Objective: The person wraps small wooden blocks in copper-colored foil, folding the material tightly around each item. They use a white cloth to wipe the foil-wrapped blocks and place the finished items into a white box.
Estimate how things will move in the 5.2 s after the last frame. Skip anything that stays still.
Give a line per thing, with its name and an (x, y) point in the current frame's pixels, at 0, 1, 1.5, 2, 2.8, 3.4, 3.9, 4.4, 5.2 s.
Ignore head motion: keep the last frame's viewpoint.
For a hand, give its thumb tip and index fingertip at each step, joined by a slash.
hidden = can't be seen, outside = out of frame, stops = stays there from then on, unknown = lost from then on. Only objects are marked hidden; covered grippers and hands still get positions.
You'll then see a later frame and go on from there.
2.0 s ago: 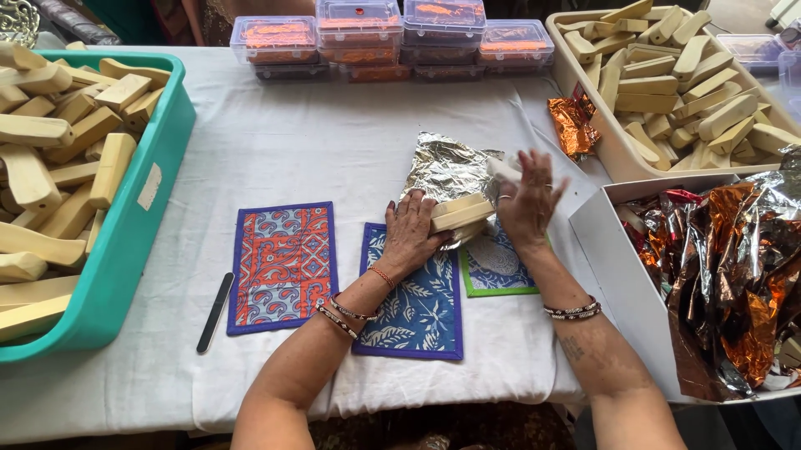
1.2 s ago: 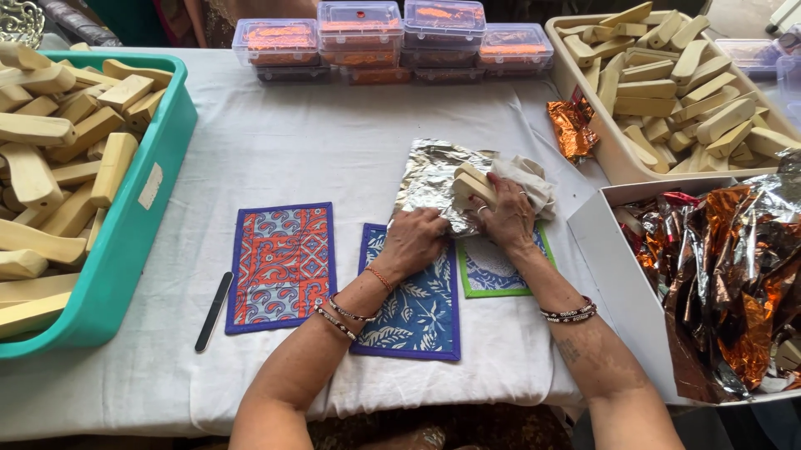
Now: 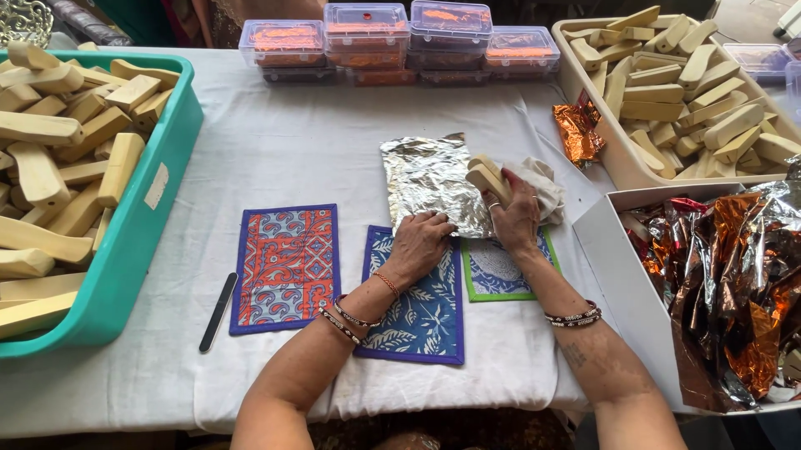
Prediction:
bunch of pale wooden blocks: (488, 179) (453, 214) (450, 212) (457, 210) (454, 214) (459, 212) (460, 221) stops
copper and silver foil sheet: (432, 185) (451, 178) (453, 180) stops
left hand: (450, 238)/(451, 228) (444, 208)/(439, 193) (434, 224)/(432, 185) (446, 227)/(445, 182) (453, 220)/(449, 189) (444, 211)/(438, 192) (445, 214)/(437, 203) (452, 224)/(440, 196) (460, 244)/(449, 200)
right hand: (484, 194)/(505, 170) (454, 217)/(451, 193) (453, 227)/(454, 200) (469, 206)/(468, 200) (470, 206)/(470, 203) (498, 187)/(519, 161) (493, 189)/(517, 162) (492, 190)/(512, 164) (459, 232)/(456, 199)

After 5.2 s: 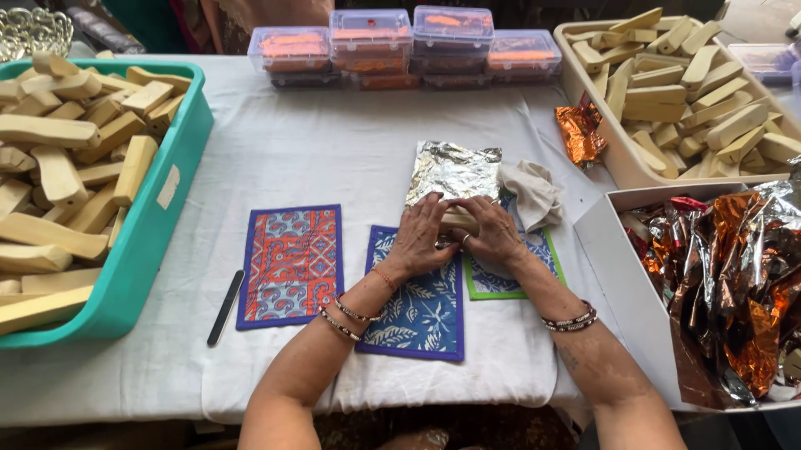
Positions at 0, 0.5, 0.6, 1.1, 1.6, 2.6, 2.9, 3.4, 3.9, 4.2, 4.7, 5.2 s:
copper and silver foil sheet: (454, 183) (453, 180) (455, 177) (455, 176) (456, 179) (448, 188) (446, 187) (447, 190) (449, 186) (446, 188) (454, 204) (457, 204)
left hand: (456, 244)/(445, 200) (444, 250)/(448, 196) (442, 246)/(447, 201) (443, 229)/(446, 213) (440, 232)/(442, 202) (435, 209)/(430, 198) (447, 230)/(460, 215) (436, 232)/(453, 210) (440, 231)/(455, 206) (437, 228)/(444, 201) (442, 223)/(436, 210) (441, 235)/(443, 205)
right hand: (455, 232)/(452, 200) (455, 232)/(454, 199) (456, 229)/(456, 195) (452, 226)/(453, 197) (461, 229)/(453, 199) (464, 212)/(462, 210) (466, 209)/(463, 207) (488, 195)/(491, 196) (462, 220)/(465, 203) (462, 217)/(462, 203) (469, 209)/(468, 209) (480, 203)/(481, 213)

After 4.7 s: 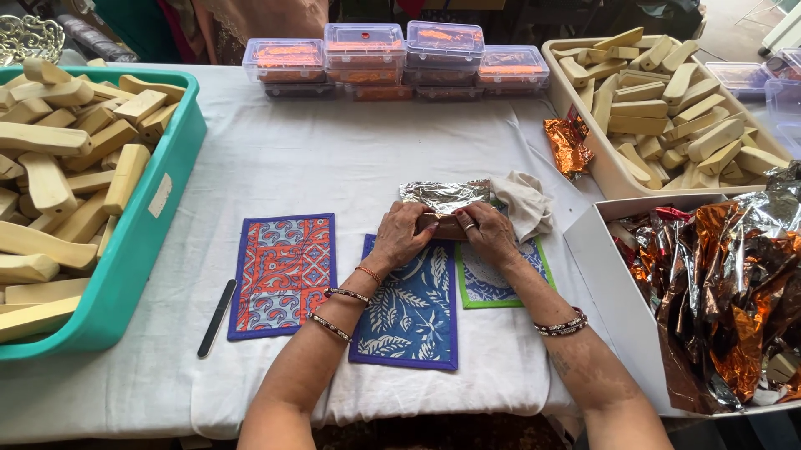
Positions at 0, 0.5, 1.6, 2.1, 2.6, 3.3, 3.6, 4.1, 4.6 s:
copper and silver foil sheet: (446, 207) (449, 207) (441, 209) (440, 213) (441, 213) (439, 219) stops
right hand: (460, 212)/(460, 212) (471, 206)/(473, 216) (452, 227)/(447, 213) (458, 209)/(458, 208) (468, 202)/(466, 208) (453, 223)/(455, 207) (457, 216)/(458, 211) (465, 209)/(465, 211) (453, 231)/(455, 212)

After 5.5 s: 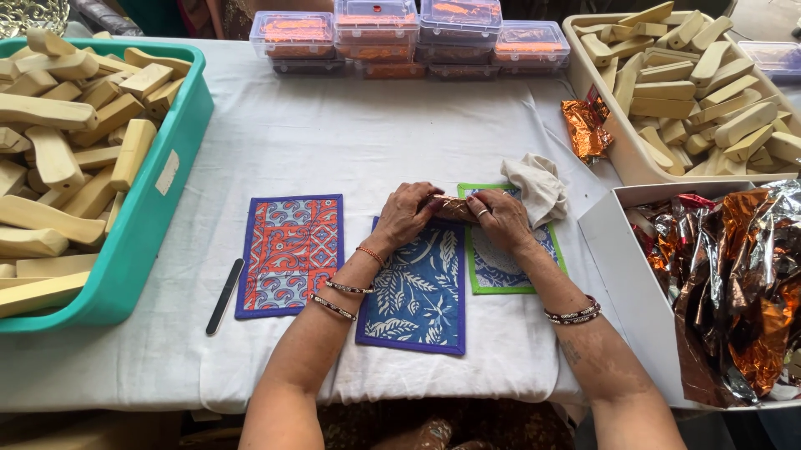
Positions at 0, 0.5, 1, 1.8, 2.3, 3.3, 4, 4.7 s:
copper and silver foil sheet: (452, 207) (451, 204) (447, 209) (453, 204) (445, 203) (446, 209) (442, 193) (448, 188)
left hand: (441, 203)/(440, 199) (431, 213)/(442, 189) (437, 211)/(433, 192) (431, 214)/(444, 198) (425, 209)/(431, 200) (439, 210)/(442, 199) (413, 180)/(415, 178) (405, 172)/(406, 177)
right hand: (471, 198)/(472, 199) (468, 208)/(475, 189) (468, 202)/(469, 198) (461, 217)/(466, 193) (461, 220)/(458, 193) (468, 211)/(461, 197) (463, 211)/(464, 183) (466, 207)/(472, 179)

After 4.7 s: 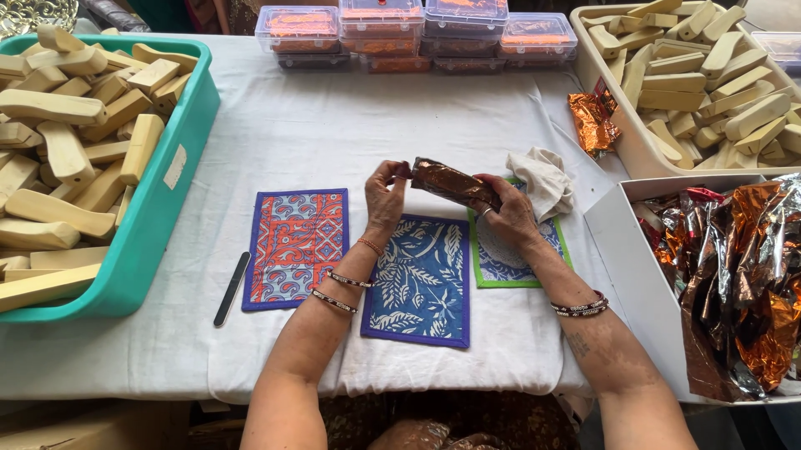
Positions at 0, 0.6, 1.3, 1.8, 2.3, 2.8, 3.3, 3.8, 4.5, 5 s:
copper and silver foil sheet: (453, 185) (461, 178) (525, 151) (529, 135) (557, 163) (554, 164) (549, 165) (557, 177) stops
white cloth: (542, 181) (542, 181) (563, 152) (488, 173) (478, 181) (478, 181) (478, 181) (459, 184) (458, 195) (455, 190)
left hand: (411, 169)/(412, 174) (424, 177)/(423, 174) (426, 182)/(424, 170) (430, 187)/(426, 173) (431, 191)/(431, 181) (434, 193)/(433, 185) (435, 194)/(436, 187) (440, 192)/(433, 175) outside unknown
right hand: (472, 204)/(478, 176) (482, 194)/(486, 175) (531, 171)/(550, 158) (526, 165)/(544, 151) (564, 166)/(583, 163) (570, 168)/(579, 168) (570, 172)/(577, 169) (455, 212)/(464, 175) (455, 223)/(451, 199) (453, 223)/(450, 198)

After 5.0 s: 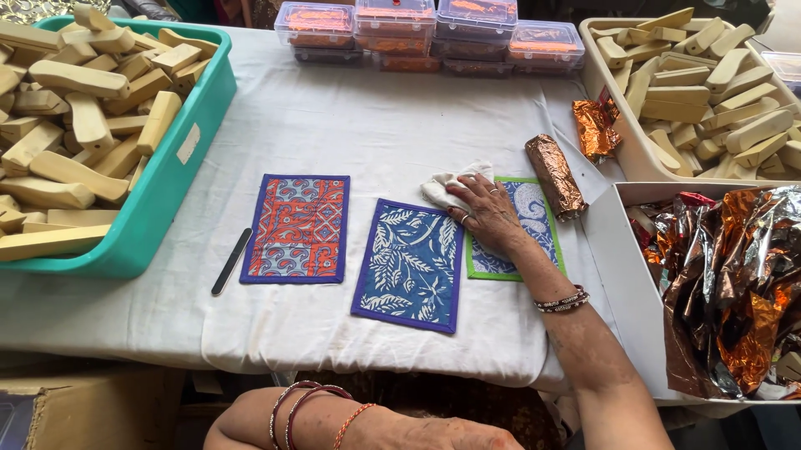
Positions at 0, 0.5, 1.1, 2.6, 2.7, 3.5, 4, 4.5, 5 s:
white cloth: (452, 185) (452, 185) (452, 185) (452, 185) (452, 185) (469, 183) (472, 188) stops
right hand: (449, 212)/(448, 188) (450, 213)/(450, 188) (452, 213)/(451, 190) (465, 214)/(457, 180) (468, 208)/(461, 179) (484, 211)/(488, 193) (622, 92)/(631, 95) (661, 143)/(675, 140) (664, 164)/(678, 139)

